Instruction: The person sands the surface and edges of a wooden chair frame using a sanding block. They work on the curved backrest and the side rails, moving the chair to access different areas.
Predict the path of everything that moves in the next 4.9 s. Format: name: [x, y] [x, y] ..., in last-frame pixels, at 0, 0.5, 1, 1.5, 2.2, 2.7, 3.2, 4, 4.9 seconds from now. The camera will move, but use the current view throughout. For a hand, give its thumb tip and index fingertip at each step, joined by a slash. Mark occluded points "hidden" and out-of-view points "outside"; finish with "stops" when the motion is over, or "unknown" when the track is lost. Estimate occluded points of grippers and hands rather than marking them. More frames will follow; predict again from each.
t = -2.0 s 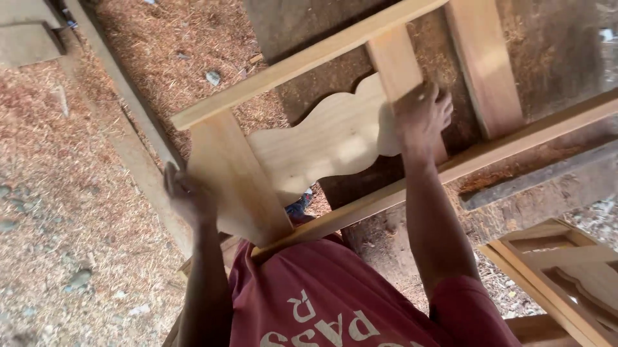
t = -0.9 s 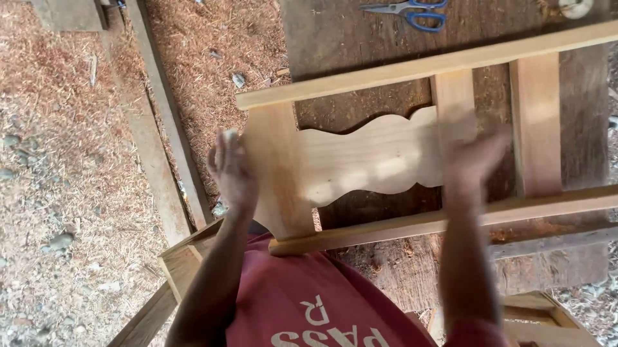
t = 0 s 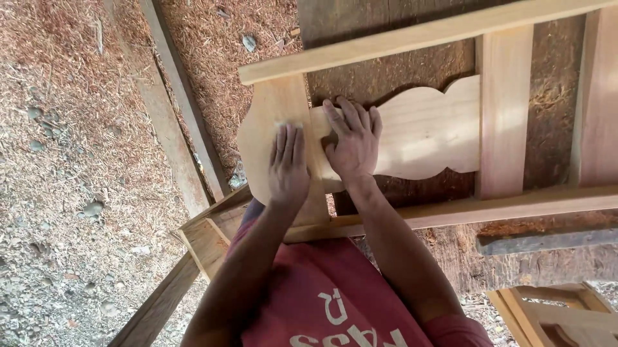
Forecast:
small sanding block: [288, 129] [283, 108] [295, 91] [300, 84] [307, 167] [299, 147] [275, 99] [299, 170] [279, 145]
left hand: [296, 148]/[299, 127] [290, 125]/[294, 108] [301, 115]/[307, 94] [303, 111]/[309, 91] [306, 181]/[321, 165] [301, 169]/[314, 150] [284, 119]/[286, 106] [314, 186]/[310, 167] [287, 157]/[271, 142]

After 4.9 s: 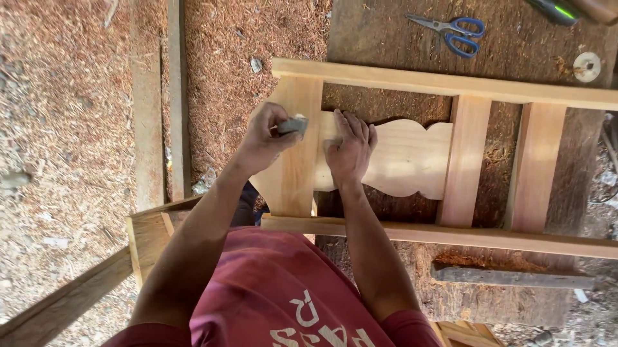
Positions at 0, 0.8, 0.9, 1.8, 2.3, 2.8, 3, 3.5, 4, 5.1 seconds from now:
small sanding block: [293, 126] [315, 78] [300, 73] [302, 72] [301, 75] [299, 73] [330, 81] [304, 77] [264, 144] [354, 319]
left hand: [297, 138]/[286, 122] [319, 82]/[319, 80] [308, 82]/[311, 78] [304, 79]/[308, 74] [302, 80]/[302, 76] [301, 78]/[301, 75] [329, 83]/[330, 80] [304, 83]/[307, 81] [272, 145]/[270, 134] [351, 309]/[343, 294]
right hand: [339, 146]/[337, 110] [335, 150]/[341, 111] [335, 148]/[342, 111] [324, 146]/[339, 113] [327, 146]/[341, 113] [328, 145]/[340, 112] [328, 145]/[340, 112] [330, 140]/[340, 111] [296, 178]/[292, 146] outside/[361, 336]

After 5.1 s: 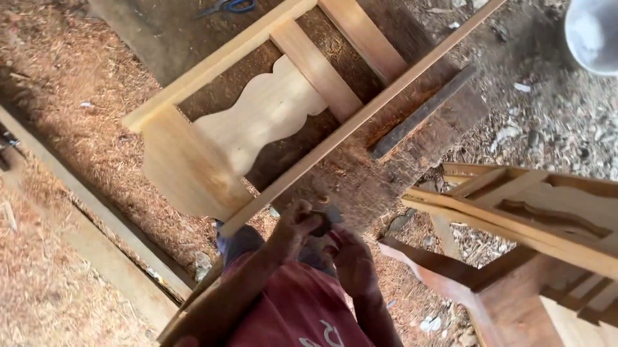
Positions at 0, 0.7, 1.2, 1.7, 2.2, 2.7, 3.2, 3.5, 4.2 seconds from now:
small sanding block: [323, 221] [328, 174] [321, 101] [331, 57] [294, 38] [310, 61] [306, 54] [291, 37] [293, 45]
left hand: [318, 218]/[305, 214] [320, 176]/[319, 173] [317, 112]/[317, 109] [315, 58]/[315, 59] [267, 70]/[240, 79] [264, 64]/[234, 80] [265, 63]/[236, 80] [266, 67]/[237, 78] [268, 69]/[238, 79]
right hand: [355, 252]/[337, 226] [356, 197]/[327, 186] [369, 99]/[323, 98] [367, 40]/[327, 46] [318, 72]/[285, 42] [325, 86]/[300, 57] [320, 88]/[295, 50] [303, 75]/[280, 35] [310, 76]/[282, 43]

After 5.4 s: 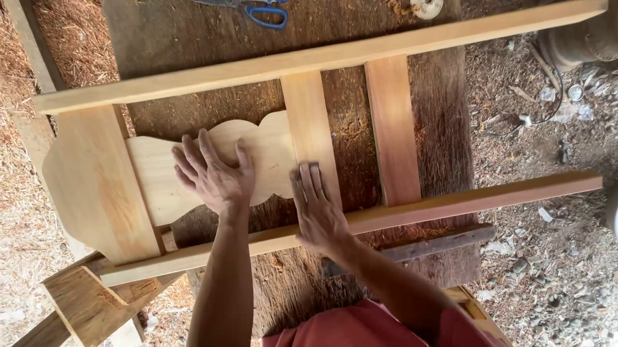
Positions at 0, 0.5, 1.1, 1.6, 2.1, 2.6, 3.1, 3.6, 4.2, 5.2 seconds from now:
small sanding block: [306, 175] [319, 171] [320, 146] [331, 132] [331, 111] [319, 117] [316, 105] [317, 130] [319, 144] [314, 123]
right hand: [306, 223]/[290, 171] [318, 220]/[302, 167] [321, 195]/[307, 144] [318, 169]/[319, 118] [341, 145]/[326, 98] [313, 156]/[308, 111] [313, 144]/[305, 100] [313, 167]/[305, 124] [317, 181]/[307, 135] [309, 166]/[301, 121]

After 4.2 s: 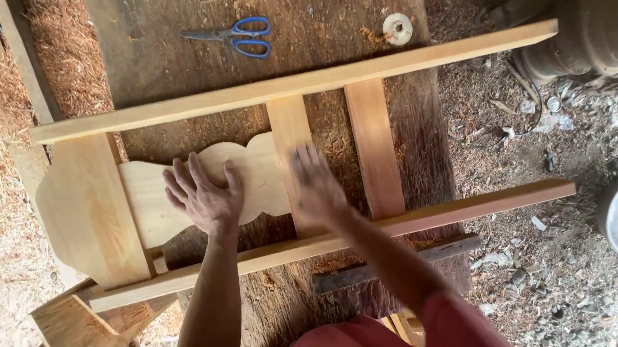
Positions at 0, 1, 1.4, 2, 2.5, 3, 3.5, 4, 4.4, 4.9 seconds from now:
small sanding block: [303, 162] [297, 142] [298, 149] [309, 192] [311, 204] [286, 112] [290, 174] [300, 210] [274, 128] [280, 153]
left hand: [231, 164]/[193, 155] [230, 164]/[191, 155] [228, 165]/[190, 153] [228, 165]/[191, 154] [228, 167]/[191, 156] [227, 167]/[187, 157] [228, 165]/[190, 154] [216, 158]/[184, 163] [238, 170]/[198, 159] [233, 168]/[195, 159]
right hand: [303, 198]/[291, 153] [294, 183]/[284, 140] [299, 188]/[284, 146] [309, 234]/[294, 188] [310, 246]/[297, 198] [285, 156]/[272, 111] [293, 216]/[274, 169] [284, 244]/[285, 203] [268, 175]/[265, 128] [276, 195]/[267, 149]

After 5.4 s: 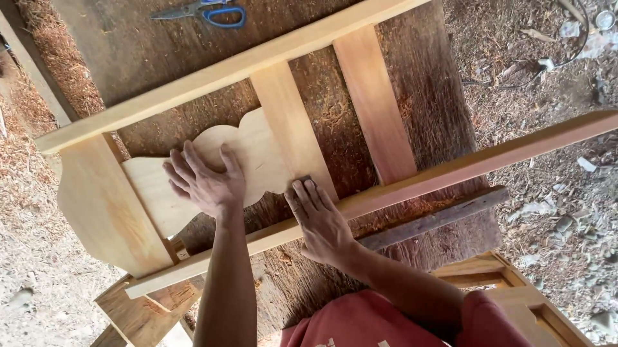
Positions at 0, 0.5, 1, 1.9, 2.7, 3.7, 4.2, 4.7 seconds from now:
small sanding block: [301, 189] [277, 122] [268, 83] [276, 74] [267, 79] [274, 81] [439, 210] [460, 230]
left hand: [224, 144]/[187, 142] [225, 149]/[186, 144] [222, 145]/[183, 140] [218, 144]/[180, 141] [216, 146]/[179, 142] [218, 145]/[180, 142] [223, 152]/[183, 146] [351, 243]/[340, 215]
right hand: [310, 234]/[285, 187] [285, 171]/[262, 121] [281, 134]/[256, 88] [279, 124]/[259, 77] [282, 118]/[250, 86] [296, 92]/[260, 76] [457, 223]/[456, 199] [444, 276]/[459, 206]

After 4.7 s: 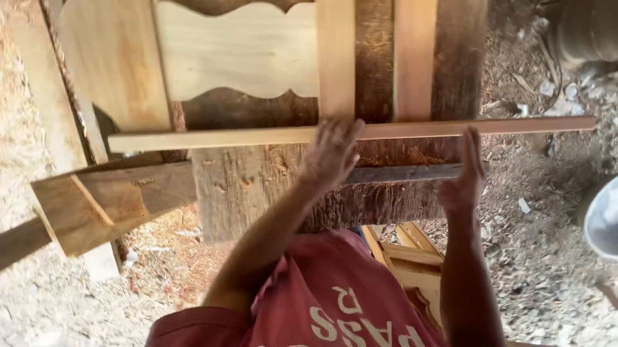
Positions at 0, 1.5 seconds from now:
small sanding block: [466, 147] [166, 138]
left hand: [356, 155]/[358, 122] [192, 198]/[153, 191]
right hand: [440, 185]/[469, 130] [198, 171]/[153, 140]

